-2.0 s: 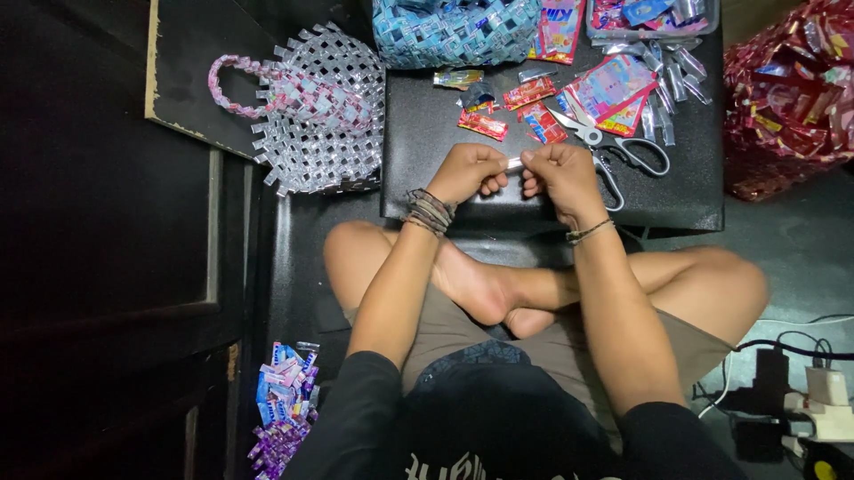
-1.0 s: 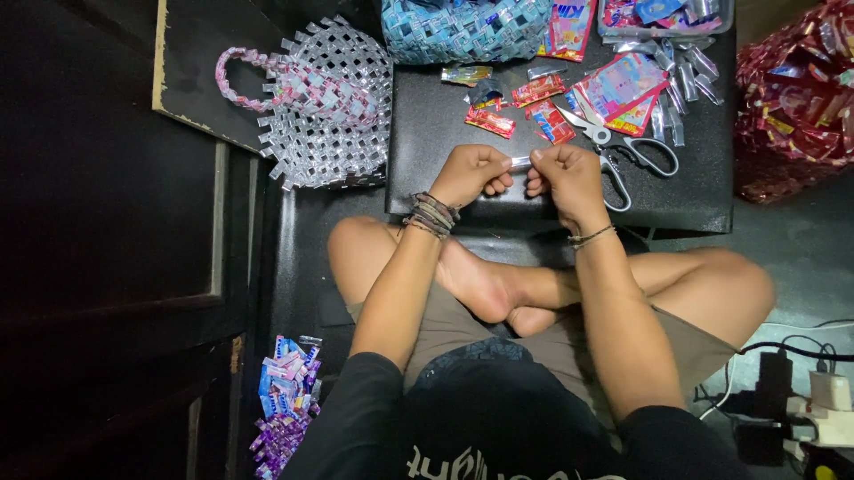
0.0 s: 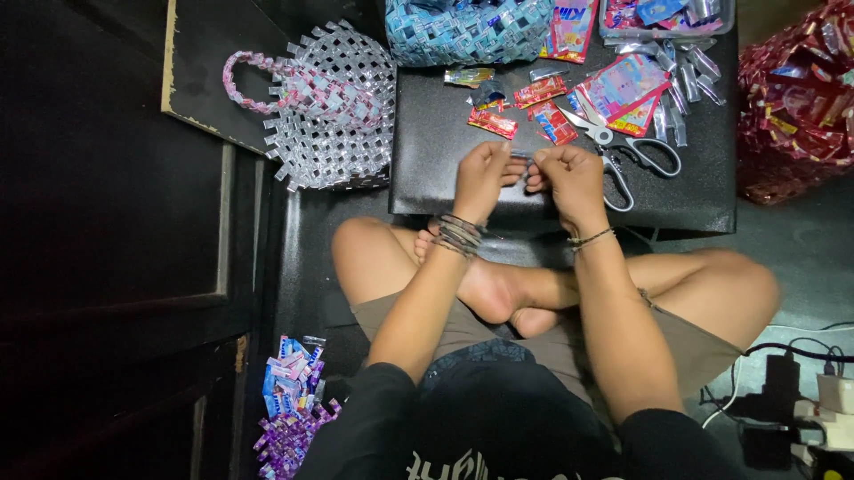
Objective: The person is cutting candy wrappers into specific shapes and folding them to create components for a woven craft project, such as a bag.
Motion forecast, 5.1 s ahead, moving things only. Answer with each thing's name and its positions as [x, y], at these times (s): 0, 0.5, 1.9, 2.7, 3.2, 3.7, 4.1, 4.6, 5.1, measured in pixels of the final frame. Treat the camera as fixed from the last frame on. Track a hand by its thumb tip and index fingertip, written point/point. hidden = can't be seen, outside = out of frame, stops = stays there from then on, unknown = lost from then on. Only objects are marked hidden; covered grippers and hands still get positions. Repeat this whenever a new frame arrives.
folded silver wrapper strip: [520, 156] [523, 154] [520, 139] [522, 139] [525, 140] [532, 136] [519, 138] [516, 134] [524, 137]
left hand: [504, 146]/[512, 152] [512, 147]/[514, 154] [512, 140]/[522, 139] [504, 133]/[515, 134] [501, 136]/[513, 137] [501, 137]/[513, 141] [502, 128]/[514, 131] [500, 128]/[513, 133] [494, 128]/[508, 133]
right hand: [541, 155]/[537, 156] [538, 156]/[535, 159] [527, 139]/[530, 149] [536, 139]/[528, 145] [543, 140]/[531, 141] [531, 132]/[532, 143] [531, 137]/[530, 142] [539, 136]/[527, 136] [541, 139]/[530, 138]

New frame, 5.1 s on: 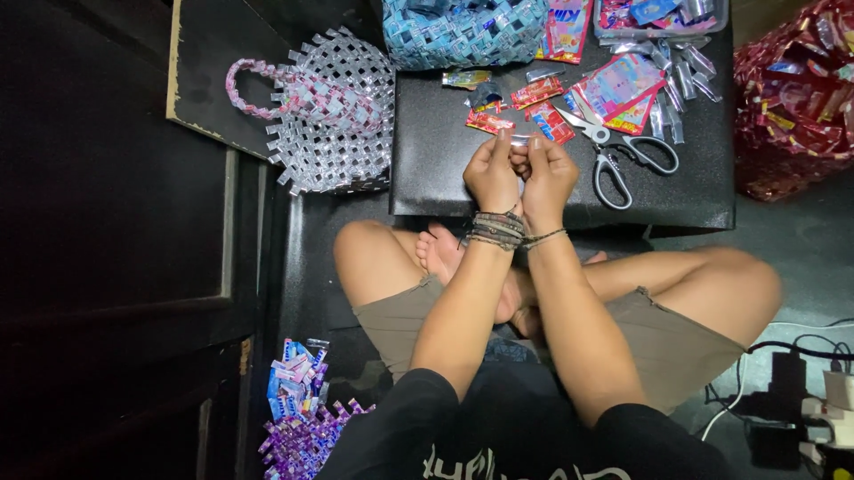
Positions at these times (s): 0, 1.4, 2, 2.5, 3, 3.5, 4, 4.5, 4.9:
folded silver wrapper strip: [520, 140] [521, 156] [524, 155] [521, 156] [520, 163] [527, 167] [532, 177] [530, 182] [532, 186]
left hand: [491, 132]/[505, 137] [511, 162]/[516, 157] [515, 164]/[519, 159] [517, 167]/[519, 161] [521, 170]/[521, 171] [522, 171]/[524, 176] [530, 171]/[524, 155] [512, 177]/[520, 168] [512, 179]/[516, 177]
right hand: [537, 142]/[527, 141] [535, 166]/[538, 160] [535, 163]/[532, 168] [537, 160]/[534, 167] [533, 168]/[537, 173] [543, 173]/[541, 178] [540, 184]/[543, 187] [536, 205]/[539, 200] [531, 204]/[543, 196]

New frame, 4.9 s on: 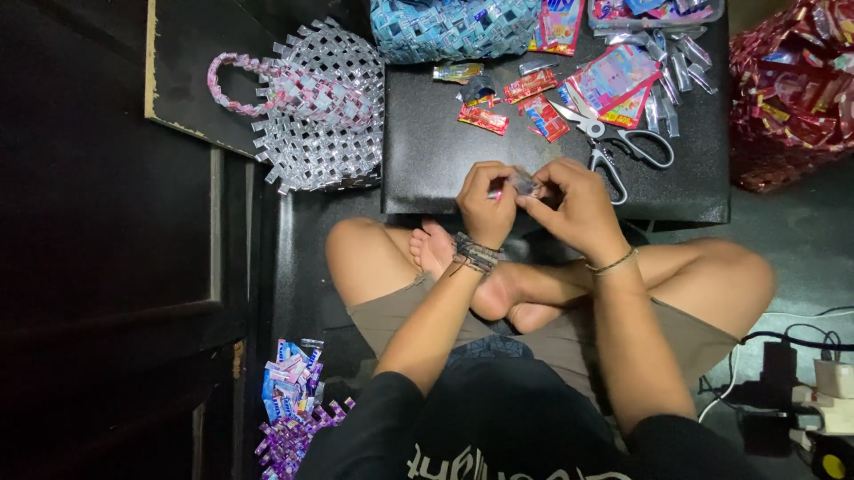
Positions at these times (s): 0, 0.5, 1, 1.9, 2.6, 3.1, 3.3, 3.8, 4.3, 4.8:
folded silver wrapper strip: [524, 184] [551, 195] [552, 213] [562, 233] [545, 251] [553, 236] [551, 237] [556, 224] [544, 217] [554, 205]
left hand: [505, 177]/[509, 175] [532, 176]/[519, 193] [537, 191]/[531, 197] [541, 240]/[542, 238] [520, 256]/[517, 240] [523, 245]/[523, 237] [523, 244]/[520, 239] [528, 225]/[525, 224] [522, 220]/[520, 217] [536, 216]/[530, 211]
right hand: [524, 202]/[536, 194] [566, 190]/[587, 187] [567, 197]/[582, 211] [576, 239]/[580, 235] [580, 261]/[576, 261] [580, 247]/[573, 241] [580, 245]/[581, 249] [589, 226]/[582, 229] [574, 227]/[570, 223] [581, 213]/[580, 210]

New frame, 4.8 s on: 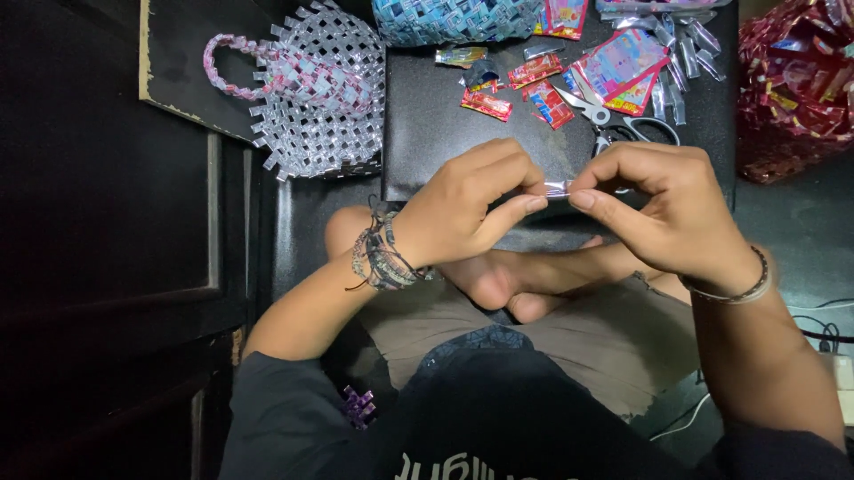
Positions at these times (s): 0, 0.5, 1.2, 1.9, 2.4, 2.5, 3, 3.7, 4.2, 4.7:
folded silver wrapper strip: [556, 189] [547, 176] [538, 180] [531, 168] [534, 170] [534, 172] [538, 188] [538, 194] [549, 183] [553, 192]
left hand: [537, 201]/[531, 196] [526, 183]/[517, 179] [517, 182]/[521, 177] [548, 175]/[543, 164] [532, 166]/[538, 168] [530, 166]/[539, 167] [530, 172]/[536, 182] [538, 174]/[545, 163] [536, 187]/[541, 176] [527, 207]/[535, 198]
right hand: [584, 199]/[583, 195] [576, 185]/[577, 180] [558, 190]/[552, 175] [557, 170]/[562, 155] [560, 175]/[562, 160] [562, 176]/[563, 161] [558, 202]/[553, 190] [548, 190]/[547, 183] [557, 186]/[562, 177] [567, 200]/[575, 193]

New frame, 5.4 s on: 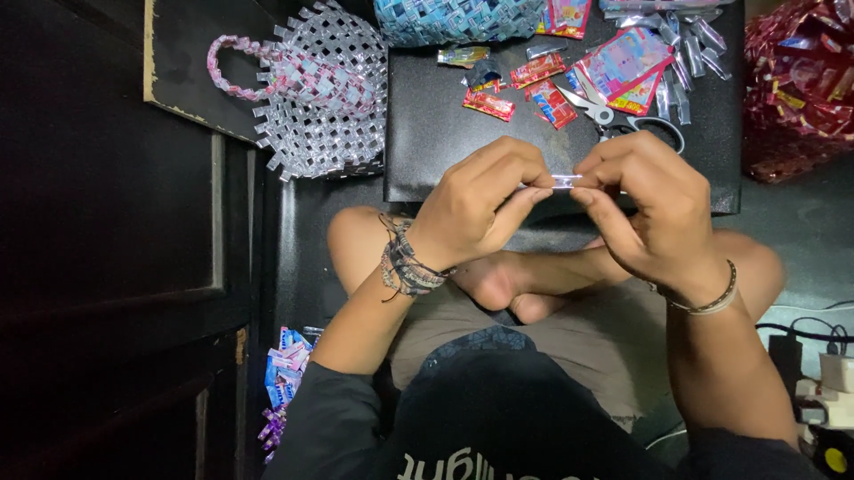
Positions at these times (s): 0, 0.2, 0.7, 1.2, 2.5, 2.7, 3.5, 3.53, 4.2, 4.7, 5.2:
folded silver wrapper strip: [564, 181] [569, 181] [553, 154] [547, 153] [545, 156] [535, 164] [535, 158] [537, 158] [541, 155] [538, 146] [531, 142]
left hand: [541, 192]/[541, 185] [549, 193]/[551, 187] [559, 167]/[563, 150] [537, 155]/[540, 146] [524, 159]/[527, 150] [531, 167]/[531, 149] [525, 162]/[531, 163] [523, 161]/[531, 163] [515, 158]/[528, 171] [523, 140]/[526, 158] [509, 131]/[527, 151]
right hand: [580, 191]/[588, 185] [583, 192]/[596, 190] [582, 158]/[610, 128] [553, 157]/[560, 151] [588, 151]/[558, 157] [556, 159]/[551, 154] [551, 155]/[550, 159] [552, 155]/[550, 160] [562, 147]/[545, 167] [561, 135]/[545, 151] [550, 133]/[543, 151]

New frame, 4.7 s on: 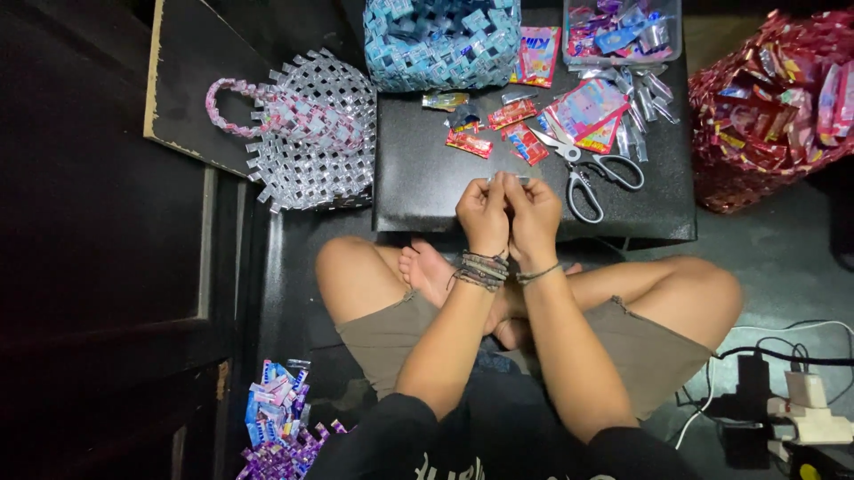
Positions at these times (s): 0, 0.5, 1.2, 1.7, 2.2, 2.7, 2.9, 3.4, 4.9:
folded silver wrapper strip: [512, 180] [506, 176] [509, 167] [498, 171] stops
left hand: [500, 175]/[503, 191] [486, 166]/[503, 184] [497, 167]/[495, 158] [501, 175]/[499, 171] [490, 171]/[494, 174] [491, 172]/[493, 170] [491, 171]/[494, 171] [492, 176]/[496, 177] [491, 188]/[489, 165]
right hand: [533, 170]/[519, 184] [523, 169]/[518, 184] [532, 160]/[527, 163] [511, 173]/[509, 167] [510, 167]/[509, 172] [513, 166]/[509, 172] [505, 176]/[506, 173] [511, 179]/[509, 180] [519, 172]/[512, 166]

